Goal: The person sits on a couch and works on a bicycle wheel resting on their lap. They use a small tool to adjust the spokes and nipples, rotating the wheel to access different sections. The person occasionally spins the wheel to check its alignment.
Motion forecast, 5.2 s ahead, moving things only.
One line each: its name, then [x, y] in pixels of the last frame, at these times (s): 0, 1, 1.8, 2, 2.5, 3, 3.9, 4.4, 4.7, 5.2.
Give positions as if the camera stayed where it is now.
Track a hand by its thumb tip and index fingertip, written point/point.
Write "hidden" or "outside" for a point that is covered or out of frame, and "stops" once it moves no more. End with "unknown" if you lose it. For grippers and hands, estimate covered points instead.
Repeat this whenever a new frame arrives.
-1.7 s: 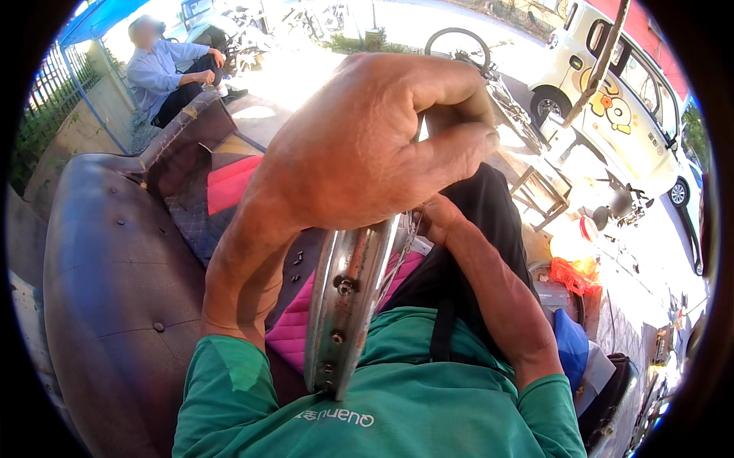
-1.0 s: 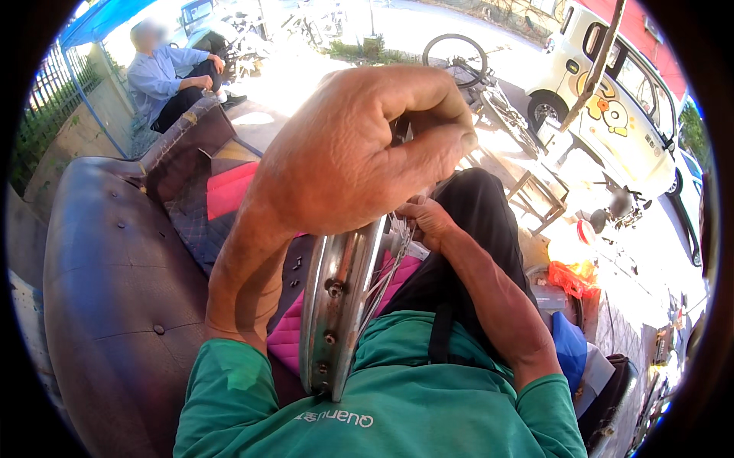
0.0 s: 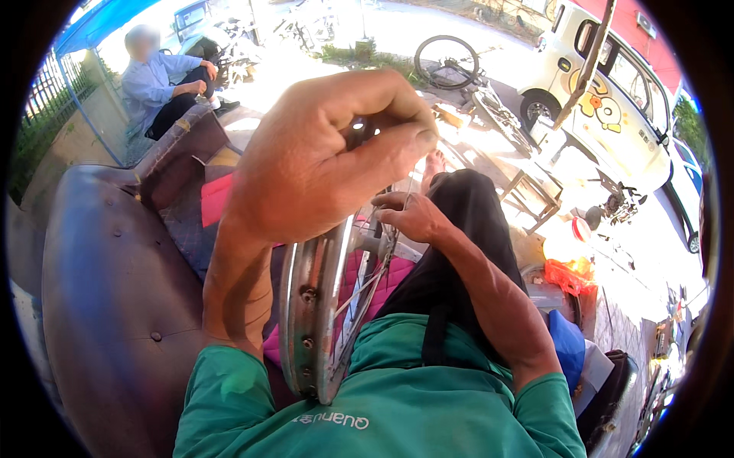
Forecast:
spoked metal bicycle wheel: [338, 252] [362, 231] [337, 243] [329, 242] [340, 241] [345, 234] [364, 201] [368, 212] [374, 211] [361, 197]
left hand: [407, 140]/[417, 137] [351, 112]/[363, 113] [382, 111]/[388, 107] [374, 106]/[383, 104] [381, 89]/[394, 92] [351, 104]/[354, 82] [327, 163]/[328, 115] [339, 169]/[346, 134] [362, 127]/[371, 102] [353, 96]/[359, 86]
right hand: [378, 215]/[374, 205] [378, 186]/[364, 177] [385, 151]/[391, 136] [373, 175]/[380, 168] [403, 185]/[396, 185] [384, 183]/[378, 203] [390, 177]/[390, 196] [393, 186]/[394, 203] [395, 178]/[396, 193] [381, 178]/[385, 189]

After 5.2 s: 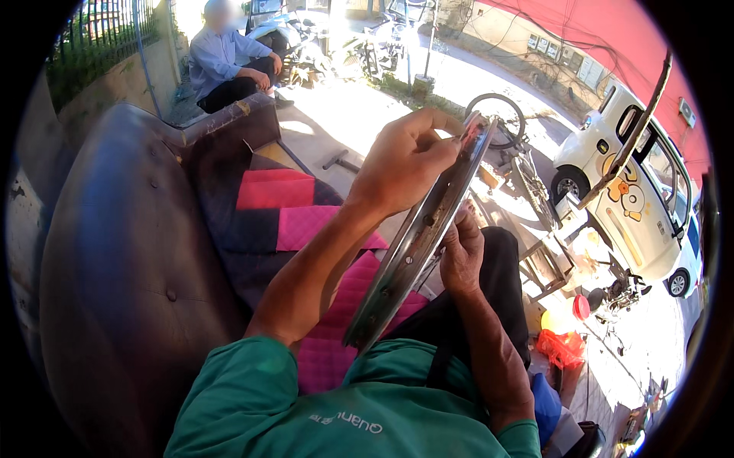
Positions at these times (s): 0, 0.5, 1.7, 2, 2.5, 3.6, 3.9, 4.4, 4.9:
spoked metal bicycle wheel: [427, 229] [432, 232] [442, 237] [445, 238] [439, 238] [444, 244] [447, 236] [449, 240] [447, 243]
small metal spoke nipple: hidden hidden hidden hidden hidden hidden [337, 228] [458, 209] hidden
left hand: [452, 147]/[456, 139] [435, 139]/[441, 132] [352, 266]/[350, 259] [346, 271]/[344, 264] [331, 263]/[330, 258] [317, 268]/[318, 266] [339, 231]/[339, 230] [443, 208]/[458, 196] [450, 217]/[461, 203]
right hand: [443, 218]/[442, 229] [412, 221]/[413, 227] [434, 240]/[413, 246] [433, 242]/[412, 250] [428, 237]/[409, 243] [431, 250]/[419, 252] [437, 247]/[414, 252] [429, 242]/[410, 246] [422, 240]/[403, 243]

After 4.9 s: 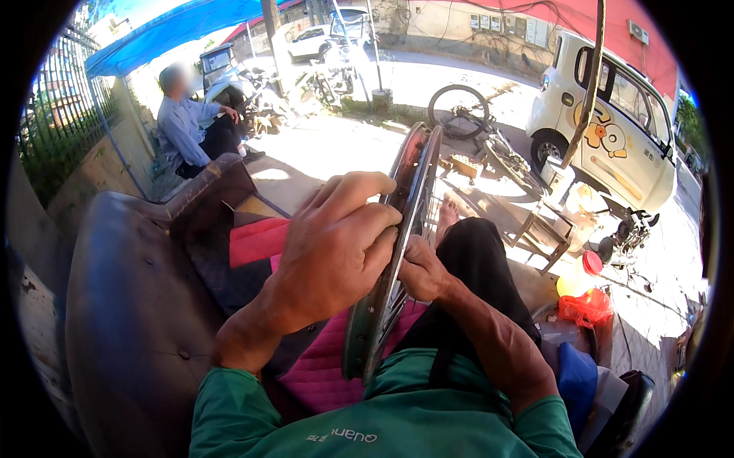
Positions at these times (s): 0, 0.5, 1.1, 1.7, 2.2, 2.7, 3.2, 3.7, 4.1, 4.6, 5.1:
spoked metal bicycle wheel: [399, 252] [384, 250] [381, 249] [379, 248] [374, 248] [376, 249] stops
left hand: [385, 230]/[391, 214] [370, 216]/[372, 203] [361, 211]/[369, 198] [355, 208]/[364, 198] [360, 206]/[363, 196] [362, 210]/[366, 201] [357, 203]/[368, 190] stops
right hand: [381, 256]/[368, 262] [380, 233]/[376, 234] [378, 229]/[362, 222] [375, 224]/[360, 214] [374, 220]/[360, 212] [374, 222]/[360, 220] [378, 214]/[367, 212] [377, 212]/[365, 208] [384, 213]/[372, 209] [377, 225]/[369, 217] [381, 213]/[374, 211]

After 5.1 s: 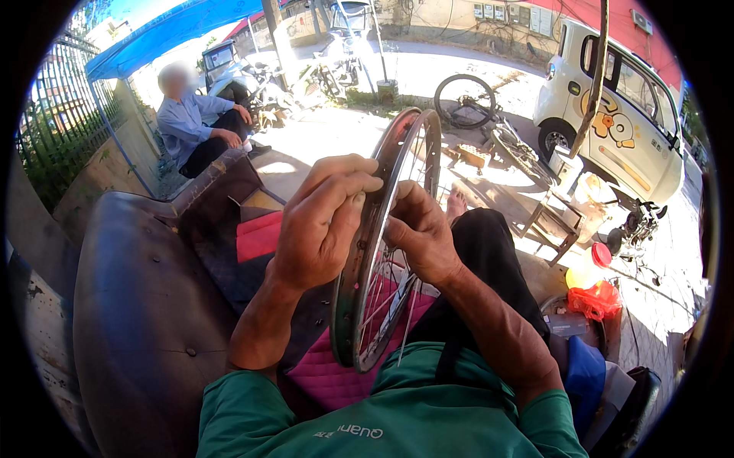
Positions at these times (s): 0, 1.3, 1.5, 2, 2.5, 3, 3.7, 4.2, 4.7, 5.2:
left hand: [355, 195]/[372, 184] [351, 185]/[373, 173] [354, 175]/[371, 168] [357, 181]/[373, 172] [350, 186]/[370, 176] [360, 201]/[379, 185] [356, 200]/[371, 183] [367, 214]/[384, 196] [376, 205]/[393, 191] [371, 196]/[387, 182]
right hand: [384, 206]/[377, 204] [430, 266]/[428, 250] [420, 308]/[412, 286] [409, 286]/[409, 271] [383, 269]/[376, 259] [379, 289]/[369, 280] [360, 290]/[362, 285] [362, 300]/[366, 296] [367, 288]/[373, 289] [363, 275]/[376, 279]

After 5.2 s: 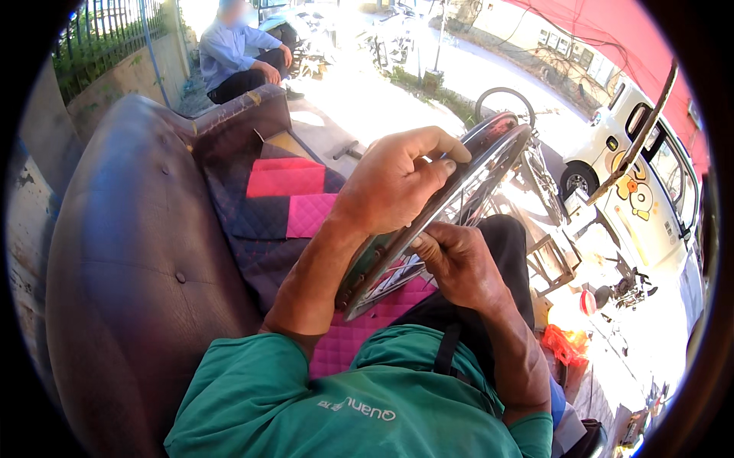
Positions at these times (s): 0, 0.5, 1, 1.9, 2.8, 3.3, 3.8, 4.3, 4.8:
spoked metal bicycle wheel: [436, 220] [432, 218] [439, 230] [441, 226] [473, 231] [470, 235] [478, 230] [470, 227] [460, 229]
left hand: [443, 166]/[460, 159] [435, 173]/[452, 164] [448, 189]/[462, 181] [455, 189]/[470, 177] [507, 173]/[515, 173] [361, 216]/[356, 214] [327, 259]/[326, 254] [318, 254]/[318, 248] [320, 255]/[319, 250]
right hand: [409, 240]/[415, 249] [412, 248]/[411, 256] [409, 253]/[407, 252] [419, 260]/[415, 253] [446, 245]/[440, 239] [482, 220]/[467, 237] [489, 211]/[474, 221] [473, 213]/[451, 237] [459, 216]/[440, 234]

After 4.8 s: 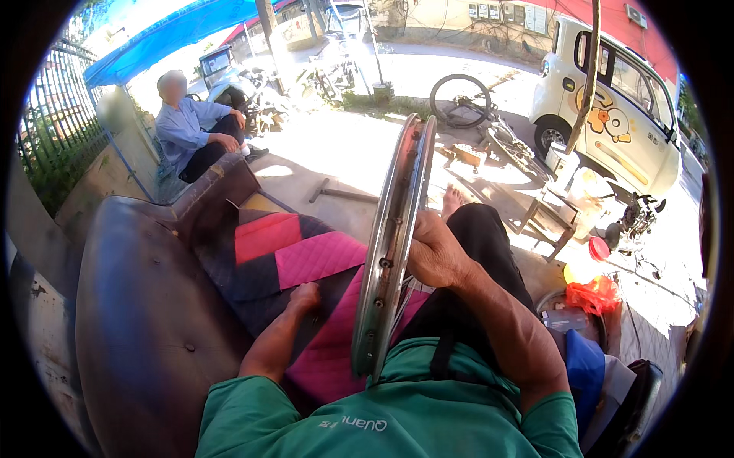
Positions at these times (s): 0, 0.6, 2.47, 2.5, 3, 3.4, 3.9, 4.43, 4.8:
small metal spoke nipple: hidden [335, 270] [376, 220] [376, 220] hidden hidden hidden hidden hidden
left hand: [318, 298]/[316, 293] [336, 263]/[333, 261] [365, 225]/[370, 214] [366, 225]/[370, 215] [373, 232]/[372, 220] [374, 231]/[378, 219] [380, 235]/[385, 226] [380, 229]/[388, 217] [382, 231]/[387, 215]
right hand: [387, 230]/[381, 252] [384, 240]/[380, 255] [377, 250]/[369, 258] [377, 251]/[369, 258] [377, 250]/[373, 260] [379, 244]/[375, 262] [381, 237]/[372, 252] stops

